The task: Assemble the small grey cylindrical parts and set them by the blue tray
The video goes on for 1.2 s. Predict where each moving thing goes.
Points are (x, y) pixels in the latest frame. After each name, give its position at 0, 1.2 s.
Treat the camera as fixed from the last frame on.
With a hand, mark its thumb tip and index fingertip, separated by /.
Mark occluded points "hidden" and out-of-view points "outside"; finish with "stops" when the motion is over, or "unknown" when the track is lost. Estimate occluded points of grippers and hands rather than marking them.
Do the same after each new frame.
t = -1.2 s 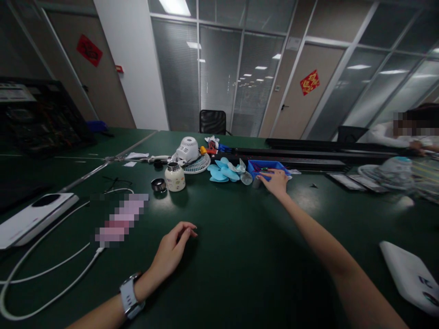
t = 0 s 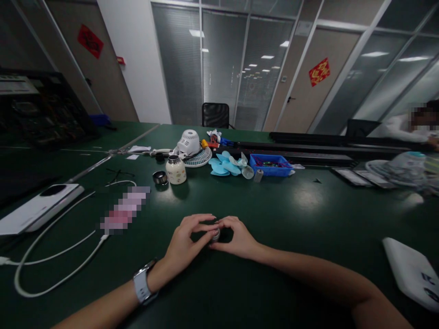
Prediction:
small grey cylinder: (215, 234) (272, 177)
left hand: (214, 232)/(216, 224) (203, 232)/(202, 218)
right hand: (212, 249)/(216, 233) (265, 184)/(274, 172)

